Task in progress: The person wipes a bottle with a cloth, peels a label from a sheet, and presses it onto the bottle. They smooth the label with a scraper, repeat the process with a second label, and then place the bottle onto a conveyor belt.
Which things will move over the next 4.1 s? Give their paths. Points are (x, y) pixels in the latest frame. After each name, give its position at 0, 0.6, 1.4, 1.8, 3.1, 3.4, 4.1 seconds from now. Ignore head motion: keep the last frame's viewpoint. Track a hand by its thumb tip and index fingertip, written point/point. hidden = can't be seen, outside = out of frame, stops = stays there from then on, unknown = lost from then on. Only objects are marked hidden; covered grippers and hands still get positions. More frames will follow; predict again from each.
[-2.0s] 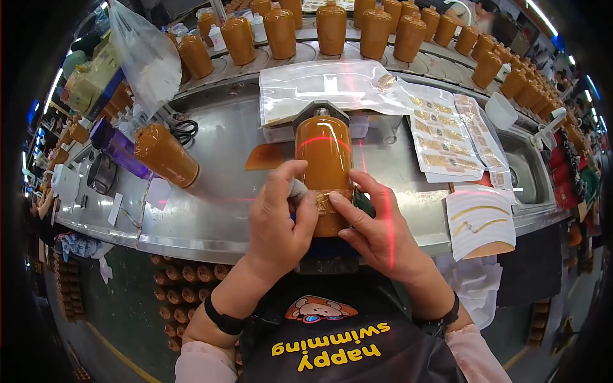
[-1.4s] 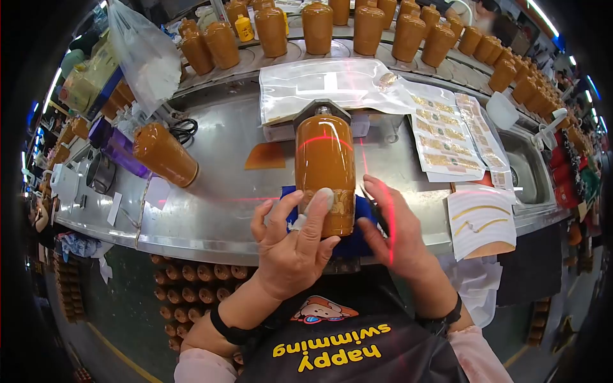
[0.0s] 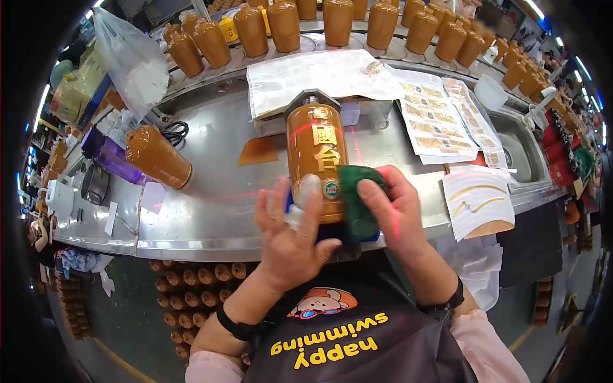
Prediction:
brown ceramic bottle: (317, 161) (322, 166) (336, 167) (321, 165) (310, 164) stops
green scraper: (360, 199) (439, 187) hidden hidden hidden hidden hidden
thin gold strip label: (478, 205) (478, 205) (447, 201) (387, 213) (323, 217) stops
left hand: (336, 236)/(303, 184) (314, 221)/(284, 184) (318, 220)/(296, 183) (313, 227)/(290, 190) (295, 222)/(290, 222) (297, 213)/(285, 200) (305, 213)/(287, 192)
right hand: (360, 185)/(360, 184) (437, 195)/(439, 173) (465, 209)/(469, 206) (405, 218)/(410, 214) (336, 224)/(344, 218) stops

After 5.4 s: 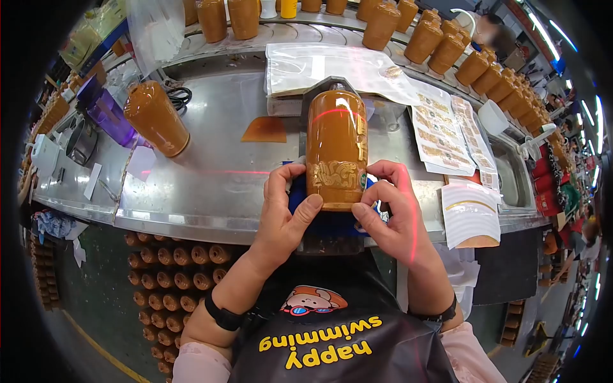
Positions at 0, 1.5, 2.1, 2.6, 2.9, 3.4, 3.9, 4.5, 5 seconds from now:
thin gold strip label: (336, 206) (355, 207) (366, 207) (365, 207) stops
left hand: (316, 197)/(299, 169) (325, 232)/(336, 231) (338, 228)/(351, 229) (335, 228)/(346, 227) (327, 228)/(337, 229) (329, 229)/(340, 228) (324, 227)/(333, 231) stops
right hand: (356, 211)/(367, 209) (381, 215)/(387, 215) (383, 216)/(385, 214) (384, 215)/(388, 215) (383, 212)/(385, 211) (386, 213)/(384, 209) (385, 212)/(383, 209) (383, 208)/(383, 210) (395, 223)/(400, 219)

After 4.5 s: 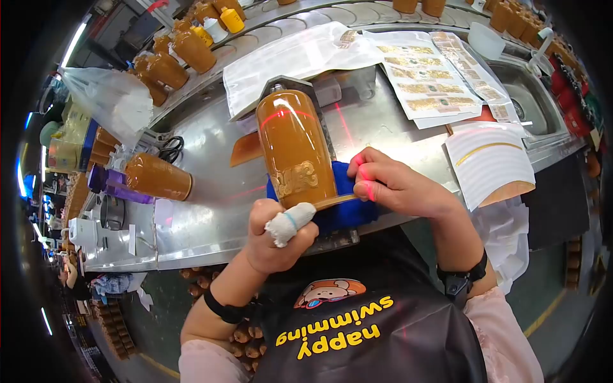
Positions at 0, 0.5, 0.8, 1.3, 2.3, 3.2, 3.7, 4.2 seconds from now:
green scraper: (385, 186) (387, 189) (386, 187) (382, 184) (376, 185) (368, 188) (377, 188) (377, 188)
thin gold strip label: (330, 201) (328, 203) (330, 203) (332, 200) (339, 198) (328, 203) (317, 207) (327, 204)
left hand: (305, 231)/(310, 230) (301, 229)/(311, 227) (304, 227)/(316, 228) (310, 229)/(316, 229) (314, 222)/(327, 224) (311, 231)/(319, 227) (318, 209)/(304, 182) (317, 200)/(293, 168)
right hand: (355, 195)/(363, 194) (362, 211)/(374, 203) (362, 204)/(367, 198) (356, 200)/(364, 193) (350, 202)/(361, 197) (346, 203)/(351, 193) (352, 199)/(354, 190) (370, 181)/(358, 158)

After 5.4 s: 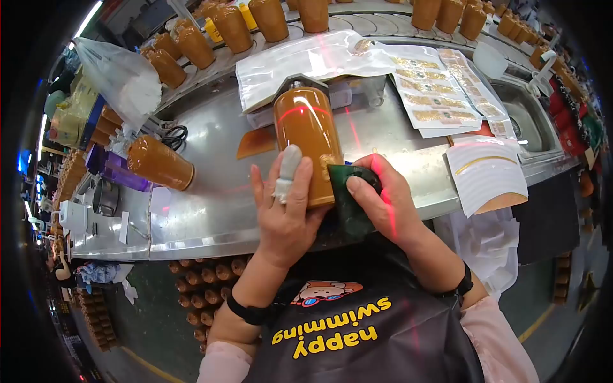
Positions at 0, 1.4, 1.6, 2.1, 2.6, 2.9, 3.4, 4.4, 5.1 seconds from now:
brown ceramic bottle: (308, 146) (316, 146) (305, 153) (299, 159) (310, 148) (309, 148) (308, 151) (309, 149) (308, 145)
green scraper: (352, 198) hidden hidden hidden hidden hidden hidden hidden (370, 41)
thin gold strip label: (322, 203) (326, 203) (316, 211) (316, 218) (324, 207) (322, 208) (323, 211) (324, 208) (319, 205)
gold square-seal text label: (362, 46) (362, 46) (362, 46) (362, 46) (362, 46) (362, 46) (362, 46) (363, 43) (330, 68)
left hand: (325, 198)/(307, 158) (324, 201)/(296, 161) (311, 207)/(283, 171) (312, 221)/(287, 186) (321, 208)/(299, 171) (320, 208)/(299, 170) (323, 213)/(304, 178) (323, 209)/(311, 176) (327, 209)/(276, 150)
right hand: (349, 182)/(352, 172) (495, 114)/(484, 99) (489, 99)/(479, 92) (491, 81)/(493, 81) (471, 87)/(475, 87) (481, 91)/(487, 87) (374, 36)/(380, 39) (368, 36)/(371, 34) (342, 58)/(346, 52)

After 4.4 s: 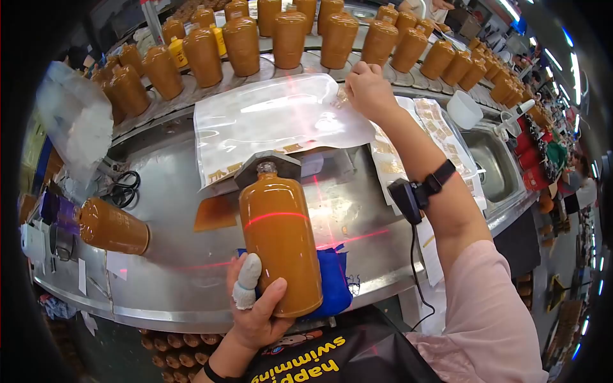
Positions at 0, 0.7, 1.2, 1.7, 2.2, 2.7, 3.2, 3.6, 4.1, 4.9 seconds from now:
green scraper: hidden (374, 142) (349, 188) (326, 230) (324, 229) (324, 229) (328, 229) (291, 213) (287, 270) (273, 294)
thin gold strip label: (300, 310) (296, 310) (295, 312) (295, 313) (294, 314) (294, 313) (294, 313) (295, 309) (290, 318) (287, 317)
gold square-seal text label: (342, 98) (317, 170) (282, 245) (279, 236) (277, 234) (278, 236) (281, 235) (280, 230) (278, 235) (278, 236)
left hand: (297, 305)/(286, 284) (302, 309)/(246, 252) (267, 253)/(237, 203) (264, 229)/(245, 194) (264, 228)/(244, 193) (266, 230)/(243, 191) (267, 234)/(244, 192) (277, 241)/(243, 191) (266, 276)/(228, 204) (225, 231)/(221, 185)
right hand: (348, 89)/(352, 87) (334, 159)/(340, 150) (290, 233)/(293, 222) (300, 258)/(288, 230) (297, 258)/(288, 226) (298, 260)/(287, 226) (303, 260)/(292, 225) (292, 228)/(290, 202) (303, 280)/(295, 272) (296, 306)/(286, 307)

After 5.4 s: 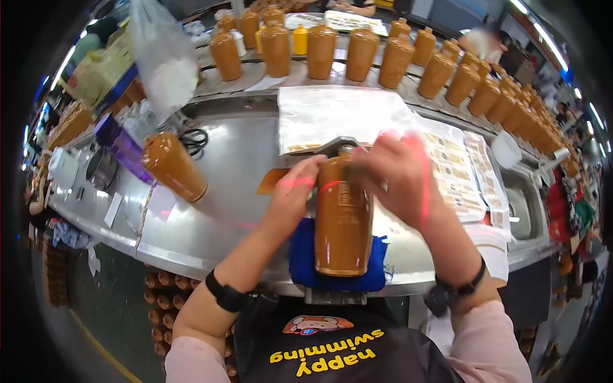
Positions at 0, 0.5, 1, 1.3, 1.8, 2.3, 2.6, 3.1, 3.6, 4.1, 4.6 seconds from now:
brown ceramic bottle: (344, 215) (360, 224) (110, 194) (115, 185) stops
green scraper: (362, 172) (415, 205) (369, 178) (372, 154) hidden hidden hidden hidden hidden hidden hidden
thin gold strip label: (341, 272) (350, 285) hidden hidden hidden hidden hidden hidden hidden hidden hidden
gold square-seal text label: (349, 199) (365, 205) hidden hidden hidden hidden hidden hidden hidden hidden hidden
brown ceramic bottle: hidden hidden hidden hidden (316, 50) (355, 53) (376, 140) (339, 205) (324, 214) (349, 217) (347, 218)
left hand: (315, 166)/(327, 161) (357, 158)/(364, 168) (84, 173)/(86, 171) (95, 163)/(92, 168) (108, 202)/(98, 188) (171, 194)/(163, 161) (261, 162)/(298, 114) (356, 197)/(354, 180) (314, 186)/(330, 166) (346, 278)/(328, 216) (342, 275)/(334, 218)
right hand: (362, 180)/(358, 165) (410, 198)/(414, 189) (369, 162)/(357, 146) (372, 131)/(357, 126) (328, 28)/(324, 15) (356, 29)/(365, 26) (401, 51)/(406, 44) (364, 210)/(370, 182) (373, 200)/(370, 172) (381, 214)/(379, 183) (432, 160)/(420, 146)

